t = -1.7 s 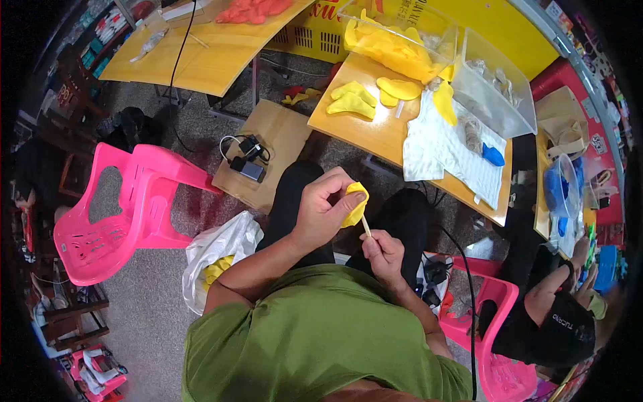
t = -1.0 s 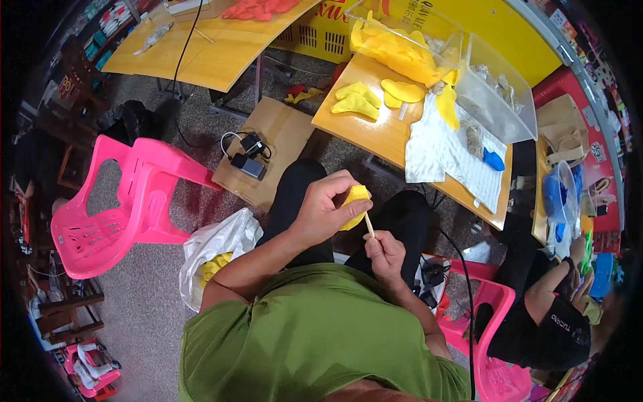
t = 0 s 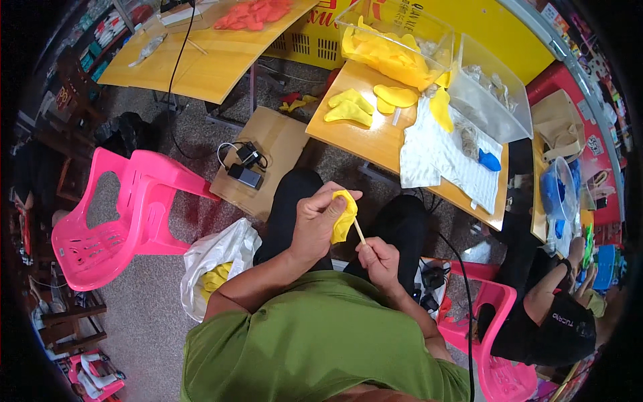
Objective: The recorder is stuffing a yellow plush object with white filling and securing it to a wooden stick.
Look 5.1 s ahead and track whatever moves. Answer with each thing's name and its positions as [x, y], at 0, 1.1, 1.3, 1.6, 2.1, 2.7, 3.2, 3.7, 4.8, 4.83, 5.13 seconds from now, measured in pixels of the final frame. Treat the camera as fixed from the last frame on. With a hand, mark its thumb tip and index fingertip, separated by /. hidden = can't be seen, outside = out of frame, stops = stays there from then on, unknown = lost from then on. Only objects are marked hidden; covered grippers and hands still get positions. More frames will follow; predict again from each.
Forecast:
yellow plush piece: [345, 215] [350, 221] [347, 221] [355, 219] [354, 220] [358, 225] [353, 222] [347, 221] [347, 216] [348, 217] [351, 211]
wooden stick: [359, 229] [363, 243] [356, 241] [364, 246] [365, 239] [366, 243] [362, 242] [359, 238] [359, 240] [359, 241] [362, 237]
left hand: [345, 198]/[357, 198] [343, 202]/[346, 207] [346, 202]/[349, 206] [348, 204]/[350, 207] [361, 208]/[356, 204] [366, 221]/[359, 217] [361, 220]/[359, 213] [356, 212]/[357, 207] [348, 206]/[348, 205] [350, 207]/[349, 206] [358, 209]/[360, 206]
right hand: [362, 247]/[358, 250] [366, 250]/[355, 262] [362, 252]/[355, 266] [366, 247]/[358, 263] [363, 247]/[355, 250] [363, 249]/[357, 254] [360, 248]/[356, 252] [357, 247]/[357, 250] [360, 247]/[354, 259] [360, 247]/[354, 259] [361, 243]/[358, 251]

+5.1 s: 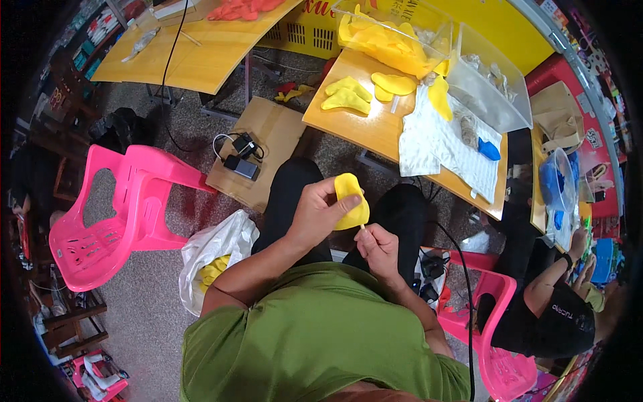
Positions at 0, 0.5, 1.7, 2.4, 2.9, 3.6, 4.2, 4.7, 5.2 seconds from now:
yellow plush piece: [351, 200] [338, 167] [402, 127] [404, 127] [404, 127] [404, 127] [404, 127] [402, 144] [414, 155]
wooden stick: [362, 226] [430, 166] [438, 144] stops
grey-white crinkly filling: [469, 133] [469, 133] [478, 129] [373, 204] [381, 240] [380, 248] [371, 247] [418, 211] [426, 194]
left hand: [358, 197]/[360, 194] [331, 143]/[343, 147] [398, 127]/[391, 107] [372, 199]/[369, 192] [378, 235]/[373, 223] [379, 246]/[371, 235] [378, 249]/[379, 239] [419, 124]/[399, 116] [406, 150]/[402, 150]
right hand: [361, 232]/[357, 241] [434, 193]/[434, 196] [497, 126]/[492, 122] [379, 223]/[382, 205] [392, 247]/[394, 241] [396, 234]/[382, 244] [371, 251]/[373, 242] [433, 203]/[420, 201] [436, 190]/[429, 184]

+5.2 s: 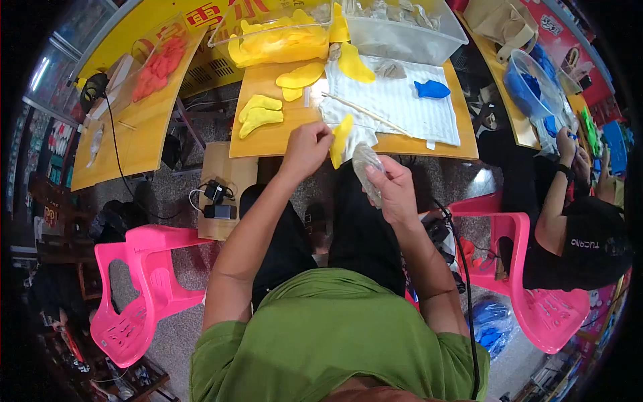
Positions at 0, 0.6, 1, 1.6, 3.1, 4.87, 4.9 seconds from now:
yellow plush piece: [341, 139] [355, 185] [347, 190] [347, 200] [331, 199] [328, 207] [328, 207]
grey-white crinkly filling: [367, 173] [380, 179] [374, 183] [367, 193] [358, 214] [342, 235] [342, 236]
left hand: [331, 137]/[328, 139] [363, 187]/[359, 183] [358, 199]/[351, 198] [348, 202]/[340, 199] [340, 217]/[336, 213] [334, 227]/[328, 221] [334, 227]/[329, 221]
right hand: [369, 166]/[362, 162] [368, 185]/[368, 176] [366, 192]/[367, 184] [362, 199]/[365, 192] [355, 217]/[352, 208] [342, 219]/[342, 217] [342, 219]/[342, 218]

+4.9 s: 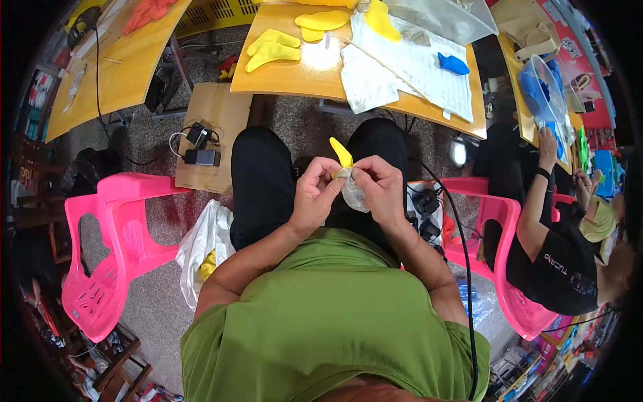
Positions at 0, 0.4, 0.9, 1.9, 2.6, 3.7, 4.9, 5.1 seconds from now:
yellow plush piece: [343, 157] [345, 159] [344, 169] [352, 179] [356, 185] [356, 187] [351, 181] [353, 181]
grey-white crinkly filling: [353, 190] [348, 193] [346, 201] [363, 214] [366, 216] [373, 197] [362, 202] [369, 198]
left hand: [345, 179]/[340, 172] [343, 177]/[336, 172] [340, 182]/[332, 178] [347, 196]/[345, 194] [355, 197]/[352, 195] [358, 190]/[354, 186] [357, 187]/[358, 183] [361, 197]/[360, 184]
right hand: [354, 172]/[353, 171] [355, 178]/[356, 177] [352, 189]/[354, 187] [366, 190]/[363, 193] [359, 211]/[365, 198] [370, 194]/[366, 190] [362, 200]/[359, 193] [360, 195]/[359, 190]

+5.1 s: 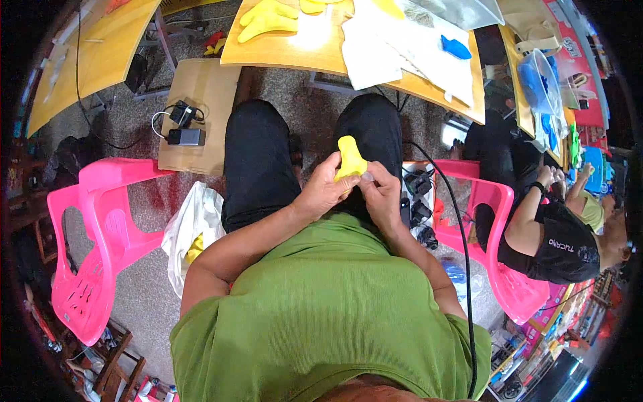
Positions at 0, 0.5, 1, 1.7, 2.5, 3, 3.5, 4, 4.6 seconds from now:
yellow plush piece: [351, 161] [348, 165] [343, 163] [340, 160] [356, 162] [347, 177] [344, 171] [343, 167] [348, 163]
grey-white crinkly filling: [367, 179] [368, 194] [362, 177] [357, 171] [373, 178] [369, 181] [360, 187] [359, 184] [358, 183]
left hand: [360, 177]/[358, 163] [360, 184]/[359, 151] [358, 183]/[353, 154] [343, 164]/[352, 151] [361, 189]/[353, 197] [351, 173]/[359, 168] [351, 178]/[357, 170] [345, 176]/[324, 164] [349, 182]/[345, 179]
right hand: [358, 175]/[357, 170] [364, 186]/[359, 183] [357, 175]/[357, 169] [357, 162]/[358, 153] [378, 164]/[378, 162] [367, 167]/[365, 164] [358, 178]/[359, 171] [355, 170]/[356, 170] [361, 163]/[362, 167]

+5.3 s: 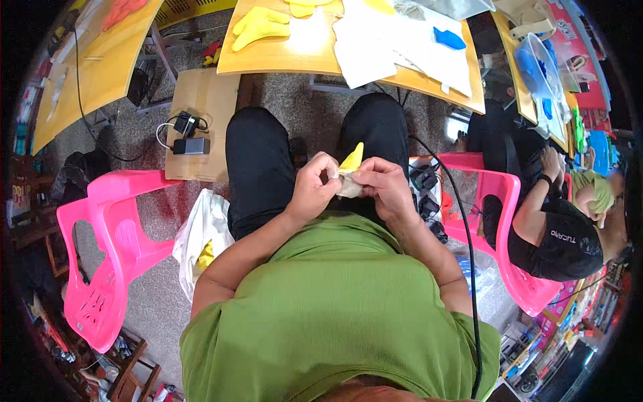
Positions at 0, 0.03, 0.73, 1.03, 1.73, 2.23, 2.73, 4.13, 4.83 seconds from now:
yellow plush piece: [352, 161] [352, 161] [347, 167] [344, 161] [340, 165] [337, 168] [340, 157] [373, 149] [370, 148]
grey-white crinkly filling: [348, 185] [348, 185] [335, 189] [335, 189] [335, 200] [332, 202] [337, 190] [358, 154] [355, 163]
left hand: [340, 180]/[332, 177] [339, 179]/[331, 176] [342, 176]/[340, 166] [340, 171]/[337, 162] [342, 183]/[349, 173] [340, 177]/[344, 176] [337, 165]/[347, 174] [354, 153]/[352, 144] [360, 167]/[359, 157]
right hand: [354, 172]/[359, 174] [354, 173]/[360, 175] [364, 171]/[360, 172] [355, 176]/[359, 172] [350, 185]/[355, 183] [348, 197]/[348, 190] [351, 184]/[357, 180] [376, 167]/[382, 160] [372, 171]/[379, 168]

